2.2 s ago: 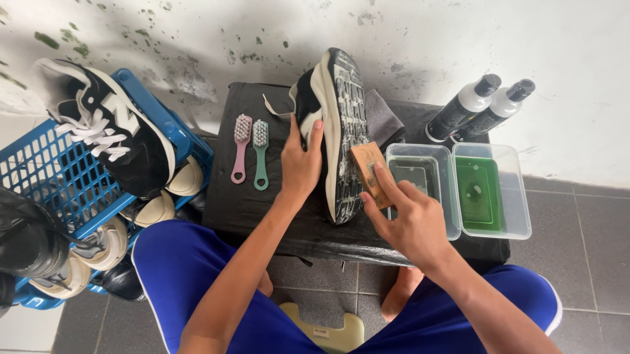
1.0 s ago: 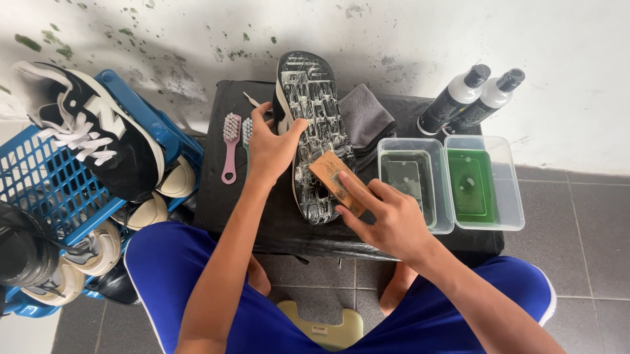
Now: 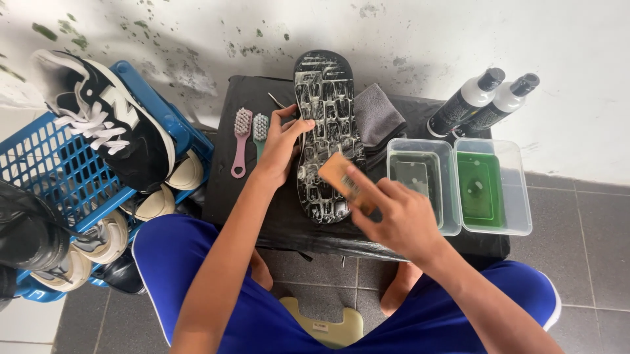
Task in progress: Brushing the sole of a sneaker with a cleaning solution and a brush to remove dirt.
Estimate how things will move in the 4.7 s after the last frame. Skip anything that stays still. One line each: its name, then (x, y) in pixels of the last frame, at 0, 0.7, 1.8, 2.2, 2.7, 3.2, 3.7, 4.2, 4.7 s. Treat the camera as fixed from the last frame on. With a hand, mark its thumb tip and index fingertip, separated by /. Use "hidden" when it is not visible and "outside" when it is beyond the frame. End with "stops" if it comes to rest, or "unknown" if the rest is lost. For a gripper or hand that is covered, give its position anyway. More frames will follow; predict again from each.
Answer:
black sneaker with soapy sole: (327, 136) (325, 134) (312, 112) (319, 116) stops
wooden scrub brush: (349, 184) (333, 186) (329, 167) (337, 167) (353, 156) (343, 161) (345, 163) (362, 149) (340, 167)
left hand: (313, 120)/(298, 107) (312, 118)/(290, 99) (303, 102)/(279, 93) (312, 105)/(286, 94) (306, 103)/(288, 95) stops
right hand: (352, 204)/(348, 171) (340, 203)/(328, 178) (320, 186)/(328, 157) (329, 187)/(336, 153) (339, 177)/(357, 144) (335, 182)/(343, 149) (334, 189)/(348, 151) (351, 170)/(368, 140) (332, 189)/(342, 155)

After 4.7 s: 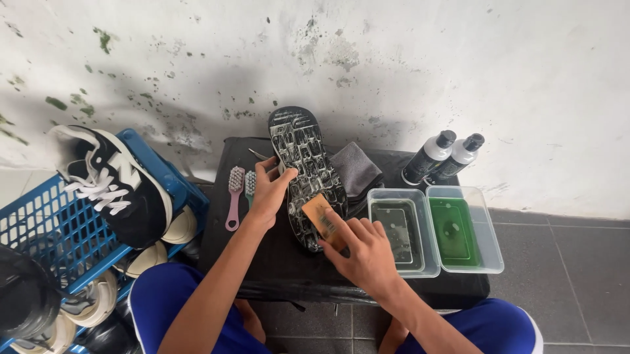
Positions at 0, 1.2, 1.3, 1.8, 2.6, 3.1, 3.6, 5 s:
wooden scrub brush: (325, 222) (334, 217) (326, 224) (340, 211) (339, 215) (331, 218) (337, 216) (330, 223)
right hand: (319, 242)/(326, 212) (328, 237)/(334, 208) (321, 242)/(325, 211) (334, 228)/(344, 200) (331, 229)/(338, 203) (328, 236)/(331, 208) (330, 234)/(335, 207) (328, 239)/(328, 213)

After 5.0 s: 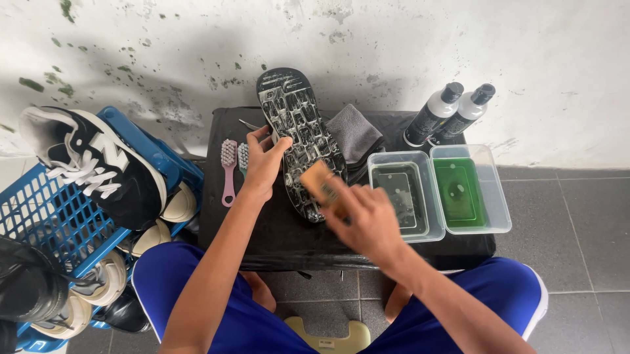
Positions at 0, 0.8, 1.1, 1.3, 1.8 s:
wooden scrub brush: (326, 191) (333, 185) (351, 173) (320, 203) (346, 188)
right hand: (324, 207)/(322, 180) (326, 203)/(331, 177) (342, 190)/(351, 162) (317, 222)/(316, 193) (339, 203)/(348, 174)

